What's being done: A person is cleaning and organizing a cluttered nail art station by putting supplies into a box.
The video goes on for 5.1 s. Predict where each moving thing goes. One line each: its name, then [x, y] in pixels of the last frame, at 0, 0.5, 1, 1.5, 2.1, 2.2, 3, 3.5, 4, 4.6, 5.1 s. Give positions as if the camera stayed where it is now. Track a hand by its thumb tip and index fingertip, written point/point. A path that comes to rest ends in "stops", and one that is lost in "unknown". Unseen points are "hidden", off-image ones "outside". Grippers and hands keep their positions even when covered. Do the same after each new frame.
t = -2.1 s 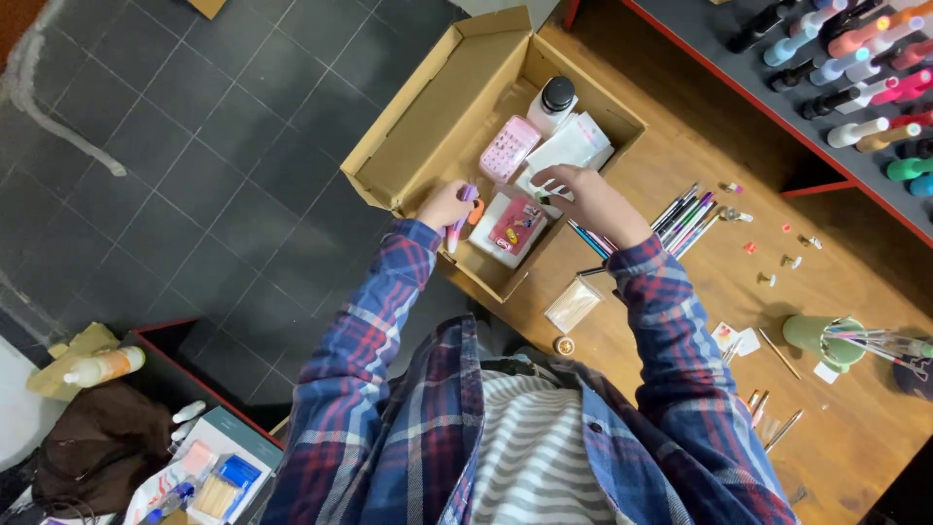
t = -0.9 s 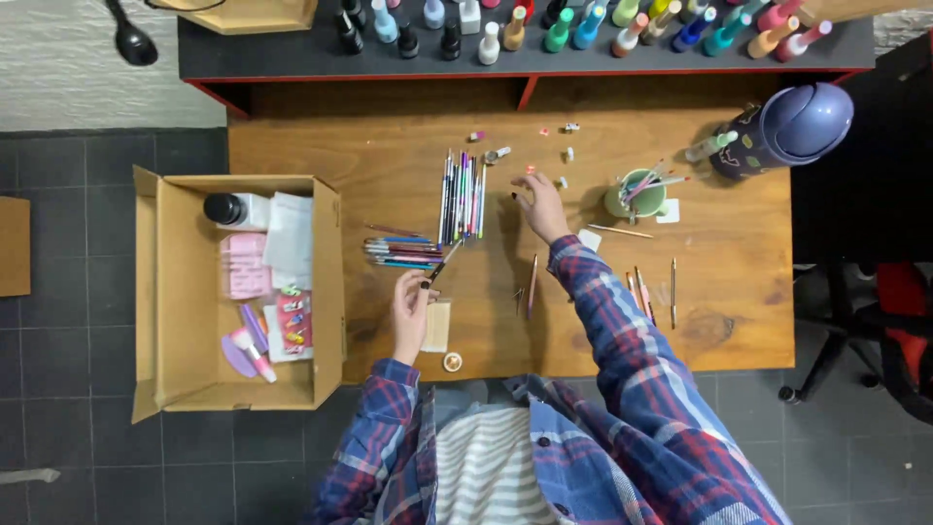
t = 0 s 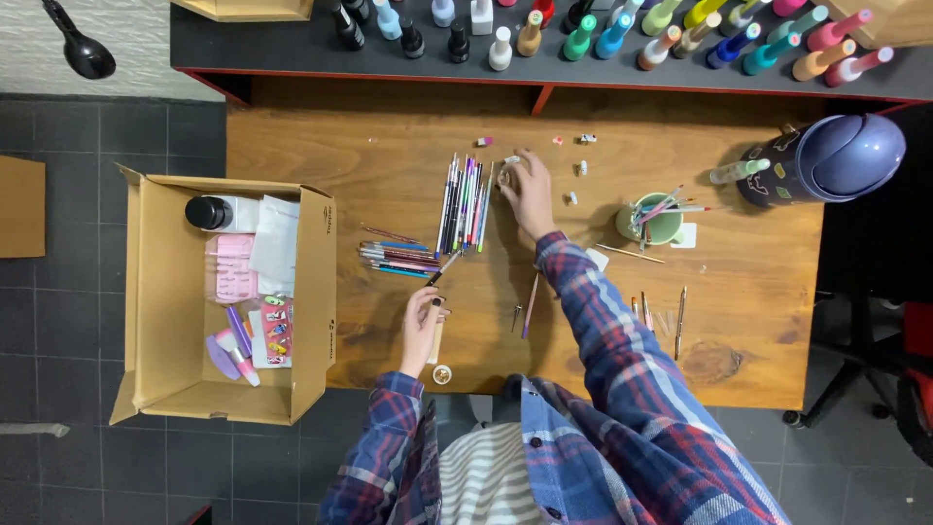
small gold nail tip stand: [504, 174] [487, 284] [348, 323] [209, 362] [214, 346] [214, 343] [220, 324] stops
small nail stand with white top: [571, 198] [571, 198] [571, 198] [571, 198] [571, 198] [571, 198] [571, 198] [571, 198] [566, 204] [527, 249] hidden
left hand: [437, 300]/[432, 288] [478, 284]/[483, 267] [358, 344]/[352, 312] [231, 356]/[213, 342] [226, 325]/[237, 321] [227, 325]/[237, 322] [274, 373]/[270, 358] [444, 329]/[446, 313] [491, 275]/[493, 263] [521, 223]/[537, 223] [478, 205]/[513, 208]
right hand: [501, 191]/[506, 172] [488, 292]/[489, 261] [400, 341]/[397, 314] [341, 373]/[335, 361] [347, 357]/[340, 346] [343, 357]/[337, 348] [393, 325]/[389, 319] [557, 231]/[568, 223] [562, 210]/[566, 202] [527, 259]/[529, 239] [563, 181]/[593, 168]

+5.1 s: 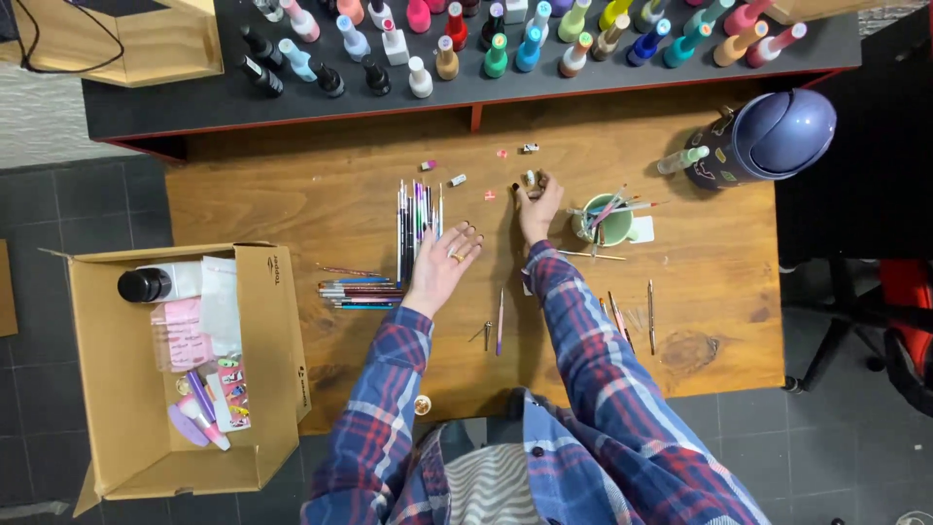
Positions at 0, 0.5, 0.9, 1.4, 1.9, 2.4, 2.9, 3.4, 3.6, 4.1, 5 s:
small nail stand with white top: [531, 179] [490, 215] [460, 244] hidden hidden hidden hidden hidden hidden hidden hidden
small nail stand with black and white tip: [529, 147] [529, 147] [529, 147] [529, 147] [515, 162] [433, 267] [402, 261] [379, 267] [379, 265] hidden hidden
small nail stand with pale tip: [458, 179] [458, 179] [458, 179] [458, 179] [458, 179] [458, 179] [458, 179] [450, 189] [426, 220] [398, 268] [373, 296]
small nail stand with magenta tip: [427, 165] [427, 165] [427, 165] [427, 165] [427, 165] [427, 165] [427, 165] [427, 165] [427, 165] [427, 165] [420, 192]
left hand: [428, 226]/[465, 224] [426, 218]/[466, 212] [455, 227]/[474, 220] [417, 238]/[438, 234] [411, 231]/[440, 225] [401, 223]/[453, 212] [383, 242]/[409, 226] [348, 249]/[386, 231] [350, 244]/[389, 227] [397, 262]/[398, 244] [359, 285]/[372, 268]
right hand: [517, 187]/[545, 170] [492, 218]/[495, 204] [467, 252]/[464, 236] [518, 167]/[542, 135] [517, 168]/[519, 159] [437, 275]/[429, 262] [459, 202]/[455, 182] [453, 198]/[451, 191] [426, 227]/[424, 220] [401, 276]/[393, 255] [408, 195]/[407, 190]

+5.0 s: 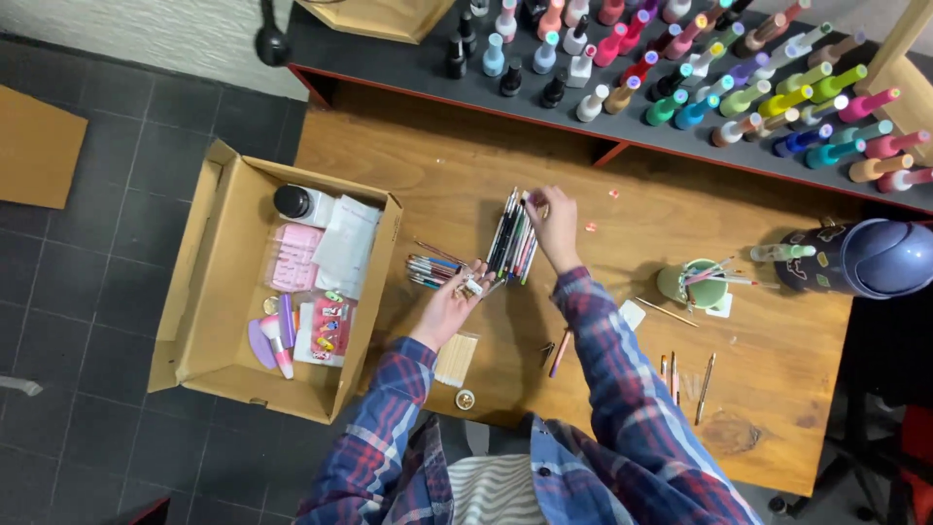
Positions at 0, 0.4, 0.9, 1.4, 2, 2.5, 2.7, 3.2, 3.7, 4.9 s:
small nail stand with pale tip: [472, 287] [453, 280] hidden hidden hidden hidden hidden hidden hidden hidden
small nail stand with magenta tip: [539, 209] [457, 299] [340, 352] [245, 342] hidden hidden hidden hidden hidden hidden
left hand: [465, 273]/[478, 262] [446, 283]/[453, 262] [340, 335]/[343, 319] [246, 338]/[251, 320] [290, 331]/[294, 315] [280, 321]/[287, 310] [274, 325]/[284, 315] [255, 337]/[266, 320] [256, 342]/[262, 320] [387, 422]/[401, 407]
right hand: [526, 207]/[528, 202] [453, 311]/[448, 300] [340, 357]/[327, 351] [246, 345]/[223, 337] [281, 327]/[261, 328] [286, 317]/[273, 317] [286, 317]/[268, 316] [279, 336]/[262, 331] [288, 338]/[273, 334] [460, 371]/[454, 364]

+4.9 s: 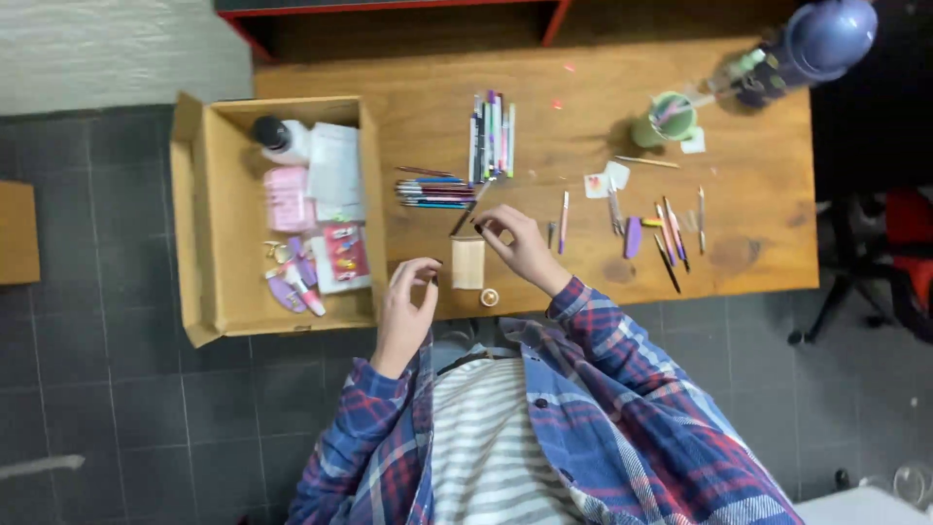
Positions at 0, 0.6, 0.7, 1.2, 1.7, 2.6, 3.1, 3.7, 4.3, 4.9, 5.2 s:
bunch of nail art brushes: [506, 140] [506, 140] [506, 133] [508, 125] [518, 138] [511, 173] [514, 191] [488, 200] [475, 209] [474, 203] [488, 187]
green mug holding brushes: [666, 120] [666, 120] [666, 120] [666, 120] [666, 120] [666, 120] [666, 120] [657, 114] [592, 138] [521, 193] [519, 194]
left hand: [431, 286]/[440, 266] [439, 264]/[443, 250] [439, 266]/[443, 251] [432, 265]/[436, 250] [456, 244]/[458, 227] [539, 187]/[534, 162] [521, 169]/[521, 181] [496, 183]/[498, 188] [477, 190]/[481, 196] [482, 184]/[486, 194] [494, 167]/[498, 173]
right hand: [482, 230]/[475, 223] [508, 156]/[512, 143] [500, 151]/[508, 142] [495, 144]/[517, 131] [509, 146]/[513, 147] [517, 205]/[518, 196] [528, 226]/[537, 191] [643, 136]/[699, 98] [586, 164]/[621, 115] [514, 219]/[535, 165] [516, 223]/[535, 171]

